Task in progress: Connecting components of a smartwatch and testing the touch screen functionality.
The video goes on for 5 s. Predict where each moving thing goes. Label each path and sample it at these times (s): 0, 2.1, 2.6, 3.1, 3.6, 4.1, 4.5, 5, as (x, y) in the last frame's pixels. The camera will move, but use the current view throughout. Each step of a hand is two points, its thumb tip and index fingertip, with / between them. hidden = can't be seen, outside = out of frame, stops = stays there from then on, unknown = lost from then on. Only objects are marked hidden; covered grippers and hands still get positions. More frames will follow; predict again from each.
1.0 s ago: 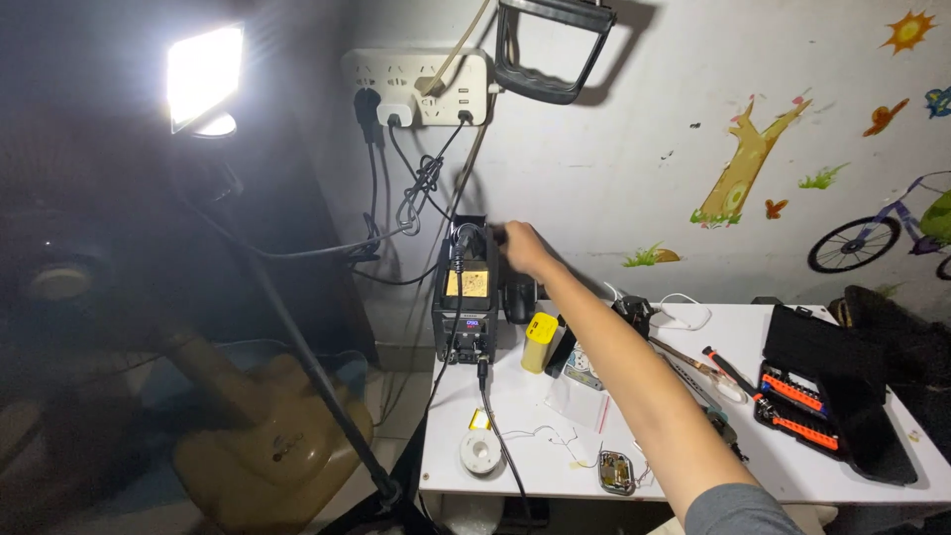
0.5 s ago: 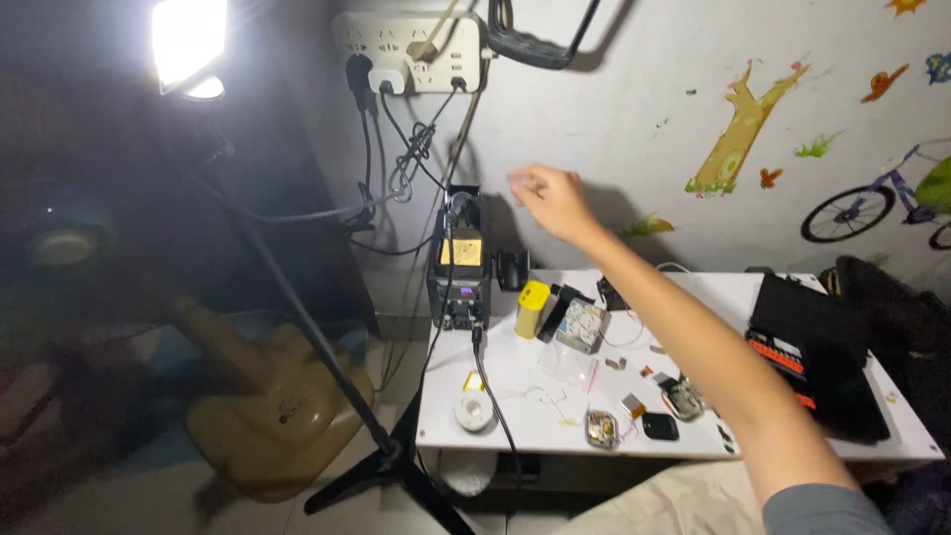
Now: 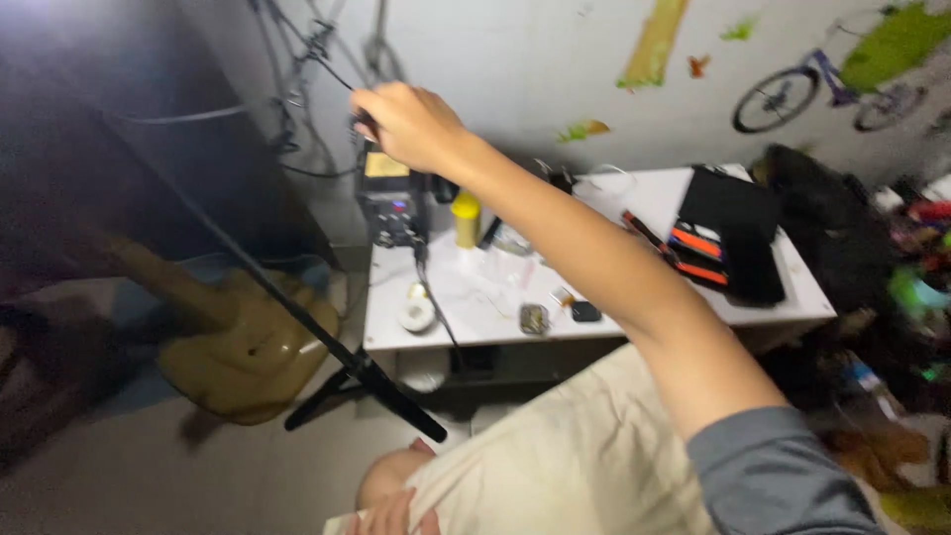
left hand: (430, 510)/(412, 493) (570, 439)/(539, 426) (533, 295)/(524, 300) (546, 294)/(544, 288) (545, 281)/(545, 258) (536, 271)/(535, 258) (497, 273)/(497, 258) (396, 293)/(394, 280)
right hand: (363, 125)/(366, 118) outside unknown

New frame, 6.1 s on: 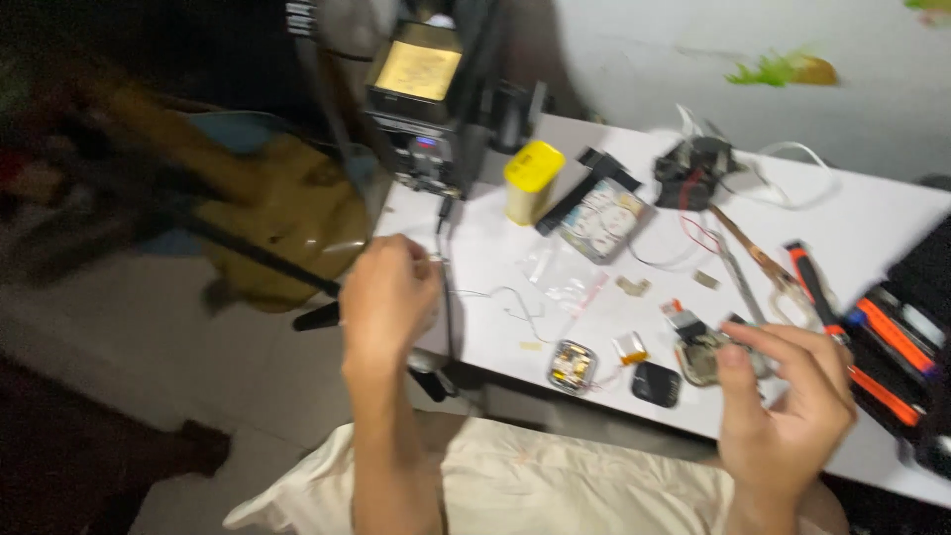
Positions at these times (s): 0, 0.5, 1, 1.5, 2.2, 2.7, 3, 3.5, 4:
yellow-edged pouch battery: (418, 258) (406, 256) (526, 323) (522, 316) stops
left hand: (428, 273)/(417, 265) (418, 262)/(404, 255) (530, 341)/(531, 313) (555, 417)/(592, 349) (593, 360)/(596, 330) (615, 389)/(609, 320) (600, 381)/(608, 321) (602, 401)/(609, 328) (566, 404)/(598, 335)
right hand: (719, 350)/(731, 331) (735, 362)/(739, 346) (731, 373)/(733, 354) (623, 407)/(610, 380) (633, 357)/(633, 346) stops

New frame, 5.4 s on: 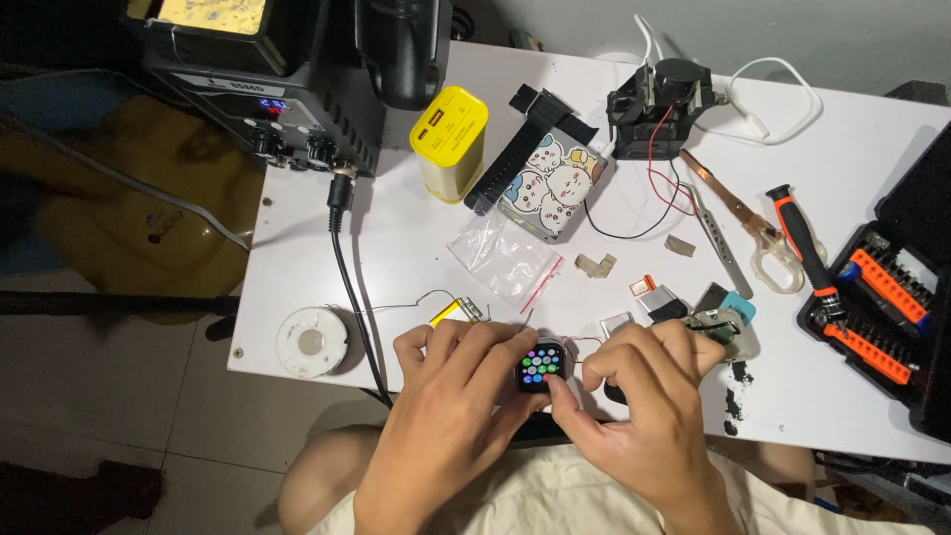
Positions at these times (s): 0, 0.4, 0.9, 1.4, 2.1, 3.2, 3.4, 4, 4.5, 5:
right hand: (557, 383)/(586, 391) (551, 385)/(587, 388) (550, 382)/(590, 386) (571, 377)/(605, 385) (576, 382)/(611, 399) (570, 393)/(608, 409) (574, 385)/(605, 409) (569, 379)/(605, 401) (650, 366)/(669, 391) (663, 369)/(673, 366)

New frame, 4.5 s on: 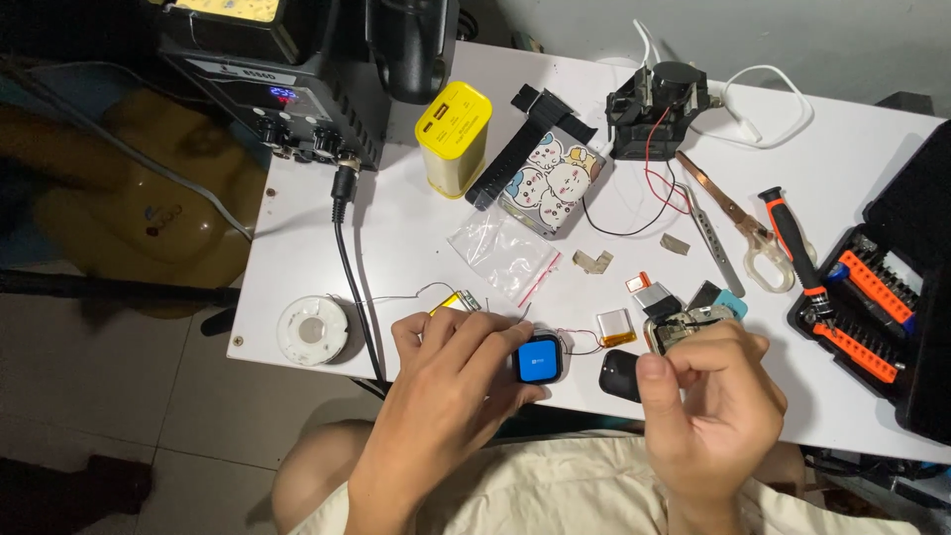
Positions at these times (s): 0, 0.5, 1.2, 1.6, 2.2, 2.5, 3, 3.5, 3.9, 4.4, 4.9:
right hand: (644, 355)/(662, 379) (656, 358)/(666, 356) (591, 366)/(603, 360) (561, 352)/(594, 359) (558, 354)/(586, 368) (556, 382)/(583, 372) (584, 389)/(567, 366) (572, 397)/(562, 371) (594, 380)/(583, 367) (553, 366)/(578, 381) (568, 361)/(593, 386)

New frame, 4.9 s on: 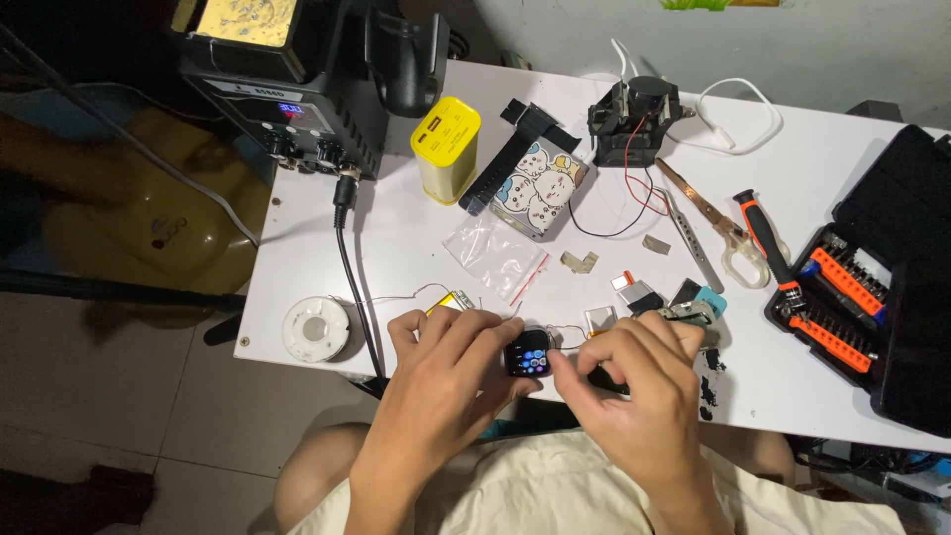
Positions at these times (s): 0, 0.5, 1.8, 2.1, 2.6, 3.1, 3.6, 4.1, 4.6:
right hand: (559, 357)/(582, 379) (554, 363)/(577, 384) (548, 357)/(575, 382) (536, 359)/(566, 385) (653, 342)/(672, 362) (562, 363)/(572, 358) (546, 348)/(570, 367) (558, 344)/(590, 368) (547, 369)/(578, 376)

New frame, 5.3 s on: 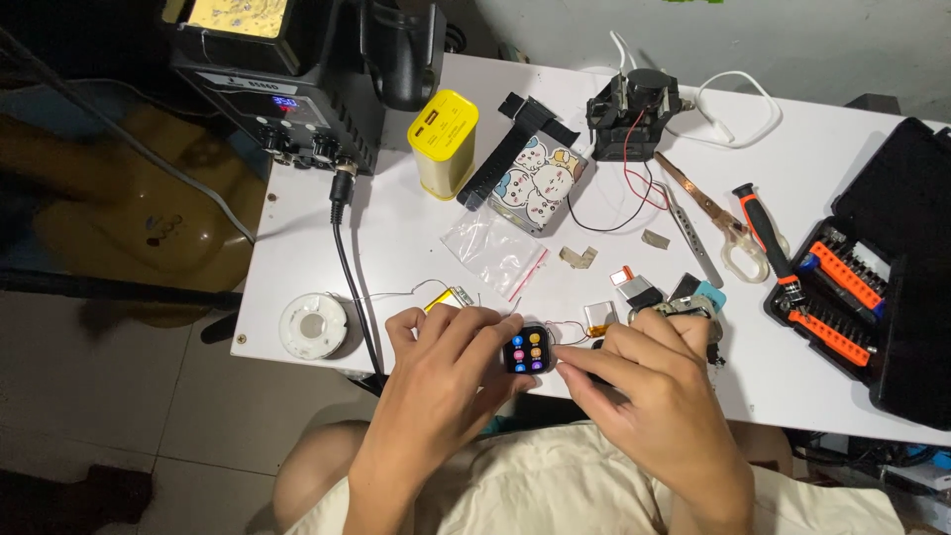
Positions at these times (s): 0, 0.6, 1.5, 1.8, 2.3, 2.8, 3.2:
right hand: (565, 368)/(557, 357) (565, 373)/(556, 357) (588, 376)/(542, 352) (588, 379)/(552, 360) (582, 385)/(549, 367) (581, 392)/(537, 379) (593, 393)/(547, 375)

